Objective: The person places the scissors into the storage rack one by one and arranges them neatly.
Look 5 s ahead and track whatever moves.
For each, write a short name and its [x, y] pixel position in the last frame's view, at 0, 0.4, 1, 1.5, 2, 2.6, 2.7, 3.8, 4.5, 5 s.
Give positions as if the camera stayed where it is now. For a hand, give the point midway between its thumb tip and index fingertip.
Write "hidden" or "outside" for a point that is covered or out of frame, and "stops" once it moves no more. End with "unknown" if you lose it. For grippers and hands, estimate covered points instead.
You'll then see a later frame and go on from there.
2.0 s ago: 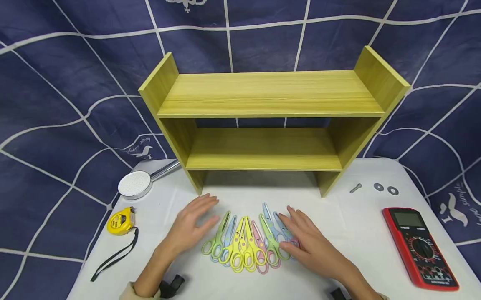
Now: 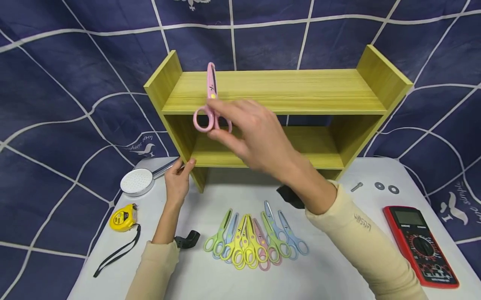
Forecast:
pink scissors: [213, 100] [198, 100] [186, 94] stops
green scissors: [220, 235] [220, 235] [220, 235] [220, 235] [221, 233] [223, 233] [224, 234] [234, 141] [223, 96] [220, 91]
right hand: [202, 118] [187, 100] [177, 105] [218, 236] [209, 248] [218, 245] [219, 246] [237, 163] [218, 97] [215, 88]

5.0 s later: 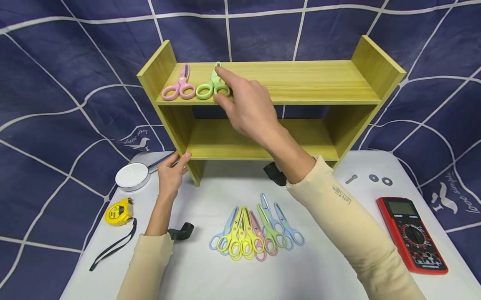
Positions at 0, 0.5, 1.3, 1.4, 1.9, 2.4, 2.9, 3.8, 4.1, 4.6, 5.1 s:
yellow scissors: [234, 233] [234, 233] [232, 231] [233, 231] [235, 231] [241, 214] [259, 148] [256, 85] stops
right hand: [209, 79] [232, 137] [222, 251] [223, 249] [229, 249] [232, 233] [249, 168] [262, 78] [258, 80] [277, 162] [250, 237]

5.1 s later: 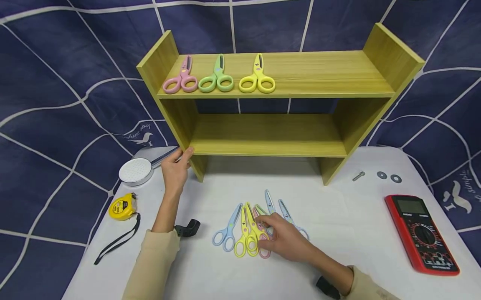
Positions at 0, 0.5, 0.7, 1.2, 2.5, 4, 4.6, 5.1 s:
yellow scissors: [253, 228] [253, 229] [253, 230] [259, 224] [307, 86] [299, 74] stops
green scissors: [262, 212] [262, 212] [262, 212] [262, 212] [262, 212] [273, 236] [274, 241] [301, 201]
right hand: [254, 235] [250, 245] [251, 244] [255, 242] [319, 86] [277, 252] [274, 260] [298, 219]

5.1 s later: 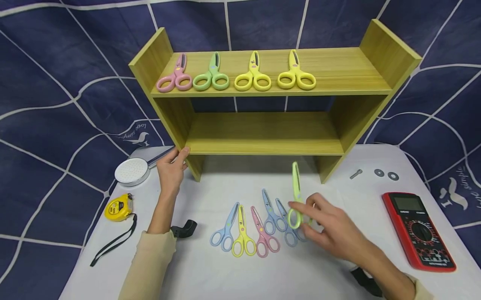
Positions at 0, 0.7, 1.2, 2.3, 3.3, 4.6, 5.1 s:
green scissors: [298, 200] [354, 119] [355, 77] [351, 73] stops
blue scissors: [287, 223] [287, 223] [287, 223] [290, 224] [299, 227] [249, 181] [222, 154]
right hand: [295, 218] [365, 131] [380, 70] [291, 225] [294, 241] [246, 196] [217, 157]

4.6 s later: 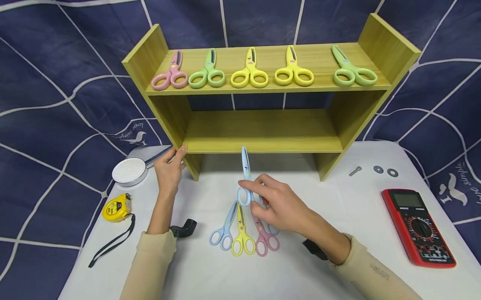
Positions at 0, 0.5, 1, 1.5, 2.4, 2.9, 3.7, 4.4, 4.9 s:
blue scissors: [247, 179] [219, 153] [206, 136] stops
blue scissors: [225, 227] [225, 227] [225, 227] [225, 227] [227, 225] [224, 199] [239, 153] [231, 133] [231, 132]
right hand: [244, 195] [215, 156] [202, 140] [209, 225] [222, 245] [221, 215] [241, 158] [233, 135] [232, 187]

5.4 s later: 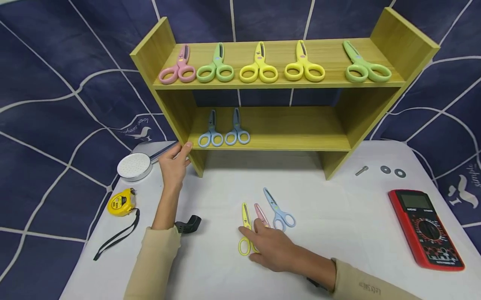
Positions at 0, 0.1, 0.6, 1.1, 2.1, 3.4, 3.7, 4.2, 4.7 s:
yellow scissors: [247, 231] [247, 231] [248, 233] [251, 223] [268, 156] [267, 132] stops
pink scissors: [262, 217] [262, 217] [262, 217] [262, 217] [262, 217] [262, 217] [267, 230] [269, 233] [270, 225]
right hand: [240, 247] [242, 248] [242, 253] [244, 243] [266, 168] [262, 208] [266, 241] [266, 251] [268, 244]

